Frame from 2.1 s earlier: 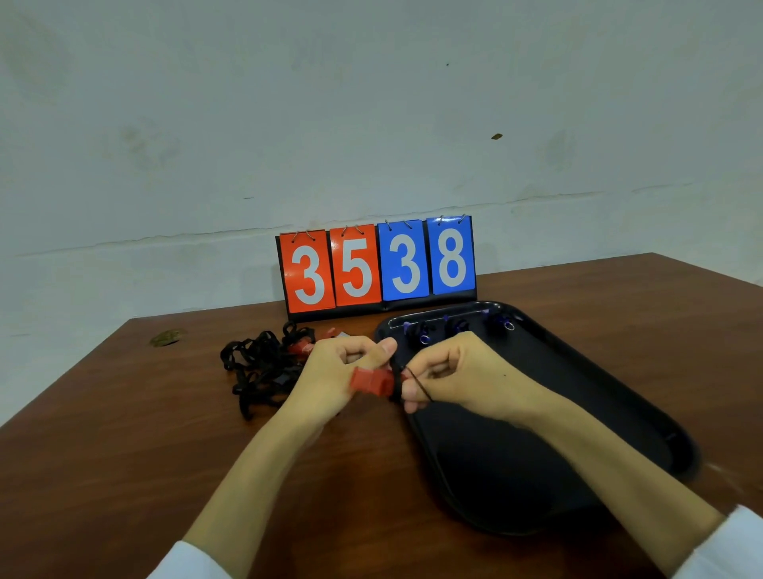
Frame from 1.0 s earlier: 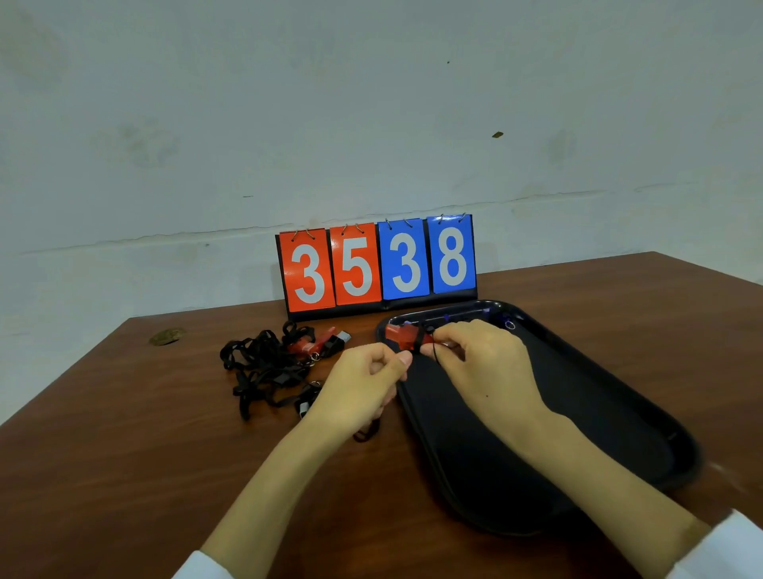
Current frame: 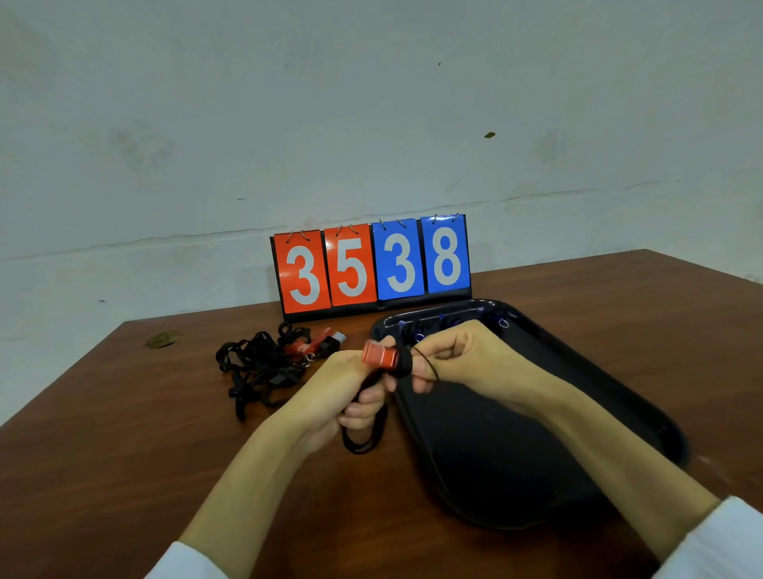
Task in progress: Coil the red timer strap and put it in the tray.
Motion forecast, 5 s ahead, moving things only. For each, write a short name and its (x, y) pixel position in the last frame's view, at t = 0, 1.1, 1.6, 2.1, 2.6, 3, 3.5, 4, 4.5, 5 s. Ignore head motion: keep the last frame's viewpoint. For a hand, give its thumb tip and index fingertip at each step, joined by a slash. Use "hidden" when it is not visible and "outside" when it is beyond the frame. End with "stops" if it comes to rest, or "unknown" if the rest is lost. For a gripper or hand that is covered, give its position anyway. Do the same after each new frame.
red whistle with black strap: (396, 361) (404, 387) (393, 413) (395, 350) (408, 340) (401, 375) (383, 386) (407, 315) stops
left hand: (394, 342)/(392, 388) (395, 348)/(382, 363) (409, 358)/(397, 376) (383, 345)/(394, 382) (408, 362)/(413, 365) (407, 358)/(403, 357) (395, 357)/(401, 367) (388, 336)/(387, 312) (384, 326)/(386, 301) (388, 329)/(388, 308)
right hand: (407, 365)/(403, 372) (417, 388)/(419, 393) (407, 410)/(406, 417) (410, 358)/(407, 365) (421, 346)/(425, 353) (406, 386)/(407, 380) (399, 386)/(395, 393) (414, 328)/(400, 338) (408, 332)/(393, 338) (408, 336)/(391, 339)

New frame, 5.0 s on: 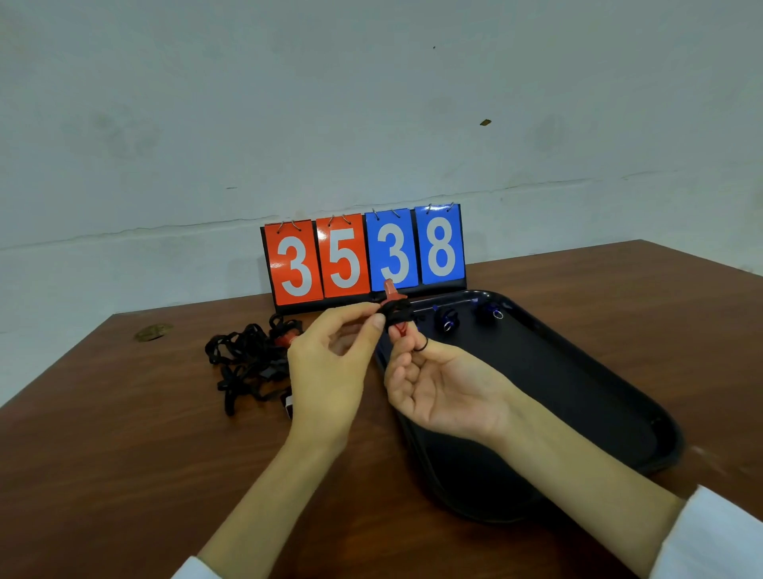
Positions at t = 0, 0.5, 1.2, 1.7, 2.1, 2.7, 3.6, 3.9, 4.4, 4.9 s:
red whistle with black strap: (396, 310) (391, 317) (392, 318) (389, 315) (393, 316) (393, 319) (389, 326) (398, 312) (392, 324) (389, 325)
left hand: (378, 320)/(379, 299) (372, 316)/(372, 300) (376, 323)/(377, 304) (369, 323)/(368, 306) (377, 323)/(376, 307) (377, 321)/(348, 293) (364, 332)/(340, 323) (375, 335)/(375, 327) (387, 354)/(391, 327) (361, 335)/(367, 321)
right hand: (399, 328)/(381, 331) (392, 333)/(377, 339) (391, 336)/(375, 342) (391, 333)/(372, 339) (391, 334)/(376, 340) (394, 335)/(382, 339) (393, 343)/(382, 345) (403, 331)/(393, 332) (399, 339)/(389, 343) (396, 339)/(388, 346)

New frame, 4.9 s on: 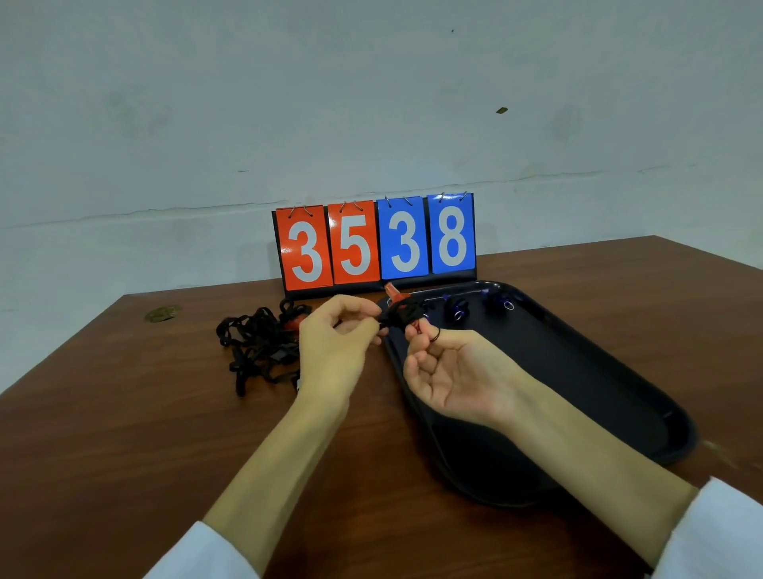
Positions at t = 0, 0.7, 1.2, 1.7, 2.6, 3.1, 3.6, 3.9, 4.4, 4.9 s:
red whistle with black strap: (403, 310) (401, 313) (397, 322) (403, 316) (398, 328) (407, 315) (398, 322) (400, 323) (402, 319) (394, 317)
left hand: (374, 320)/(381, 306) (381, 307)/(379, 294) (375, 316)/(382, 304) (391, 320)/(388, 299) (385, 328)/(393, 331) (394, 328)/(400, 307) (380, 316)/(385, 307) (388, 319)/(389, 305) (384, 318)/(388, 312) (376, 312)/(387, 311)
right hand: (410, 325)/(402, 331) (402, 330)/(392, 335) (395, 339)/(383, 345) (403, 334)/(390, 337) (399, 344)/(390, 351) (406, 332)/(395, 336) (398, 340)/(388, 344) stops

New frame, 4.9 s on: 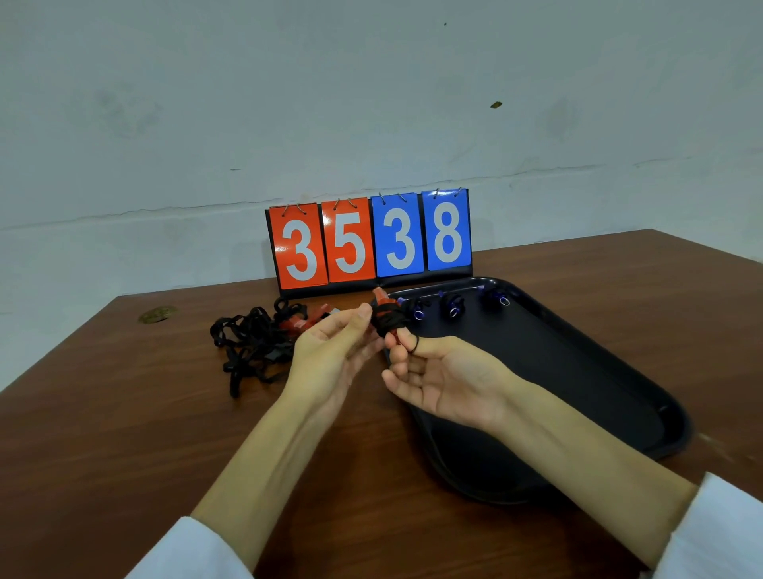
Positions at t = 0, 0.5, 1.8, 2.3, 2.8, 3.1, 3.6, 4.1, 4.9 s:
red whistle with black strap: (387, 315) (395, 313) (384, 334) (442, 339) (442, 339) (442, 342) stops
red whistle with black strap: (292, 324) (292, 324) (292, 324) (292, 324) (292, 324) (292, 324) (286, 325) (306, 277) (429, 292)
left hand: (369, 310)/(381, 309) (384, 310)/(390, 311) (378, 320)/(379, 330) (310, 321)/(318, 311) (286, 335)/(298, 326) (262, 341)/(273, 330) (251, 336)/(261, 330) (273, 322)/(255, 294) (269, 312)/(268, 315)
right hand: (392, 335)/(379, 343) (397, 332)/(387, 337) (415, 319)/(406, 304) (430, 347)/(438, 303) (421, 345)/(441, 304) (376, 317)/(378, 284) (286, 318)/(305, 317) (314, 273)/(315, 267) (391, 285)/(407, 293)

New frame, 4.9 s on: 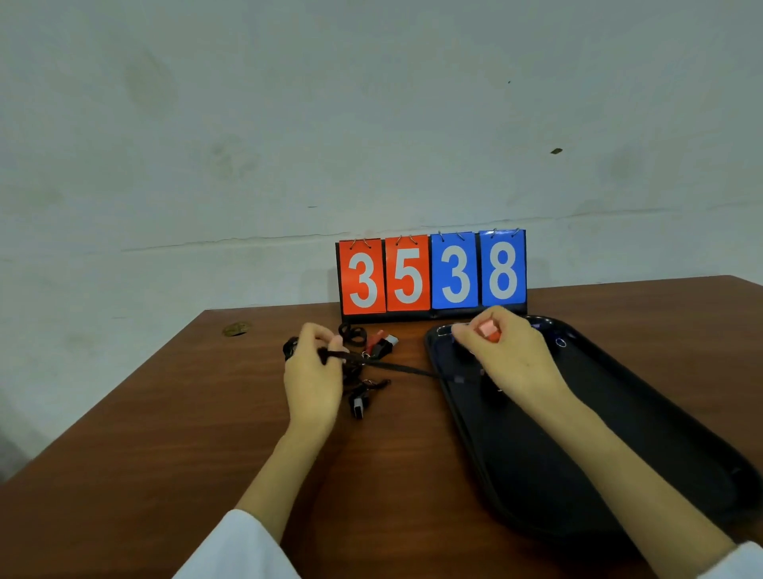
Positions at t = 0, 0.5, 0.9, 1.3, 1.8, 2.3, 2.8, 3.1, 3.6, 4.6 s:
red whistle with black strap: (488, 331) (472, 356) (473, 368) (491, 336) (553, 313) (454, 348) (451, 321) (473, 314) (451, 380) (471, 341)
left hand: (340, 336)/(339, 339) (413, 397)/(433, 374) (366, 354)/(377, 334) (403, 357)/(401, 340) (333, 357)/(342, 342) (432, 354)/(435, 331) (441, 370)/(438, 344) (437, 365)/(437, 390) (427, 368)/(449, 357) (458, 379)/(463, 373)
right hand: (452, 321)/(465, 329) (443, 356)/(453, 361) (434, 380)/(453, 385) (453, 333)/(452, 343) (522, 294)/(516, 306) (437, 361)/(432, 301) (443, 326)/(448, 305) (467, 321)/(463, 316) (458, 387)/(448, 371) (478, 350)/(478, 331)

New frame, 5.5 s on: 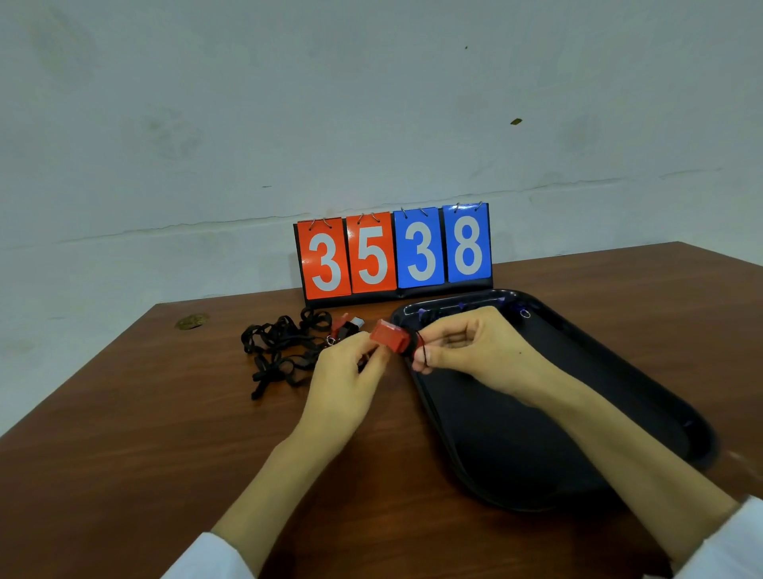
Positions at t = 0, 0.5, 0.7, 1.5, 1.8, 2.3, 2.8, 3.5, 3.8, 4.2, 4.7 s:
red whistle with black strap: (399, 339) (425, 325) (421, 354) (403, 349) (428, 300) (423, 366) (386, 405) (413, 331) (410, 337) (403, 350) (400, 357)
left hand: (388, 342)/(397, 361) (418, 357)/(412, 367) (417, 360)/(403, 366) (392, 331)/(397, 369) (399, 346)/(409, 371) (424, 362)/(416, 373) (404, 360)/(399, 379) (403, 358)/(408, 352) (404, 353)/(408, 338) (389, 341)/(391, 324) (389, 346)/(391, 335)
right hand: (418, 356)/(405, 347) (438, 334)/(432, 322) (433, 358)/(422, 346) (419, 360)/(407, 354) (442, 316)/(436, 305) (419, 366)/(410, 358) (405, 402)/(392, 392) (426, 341)/(420, 337) (421, 346)/(417, 343) (410, 356)/(411, 345) (412, 374)/(415, 361)

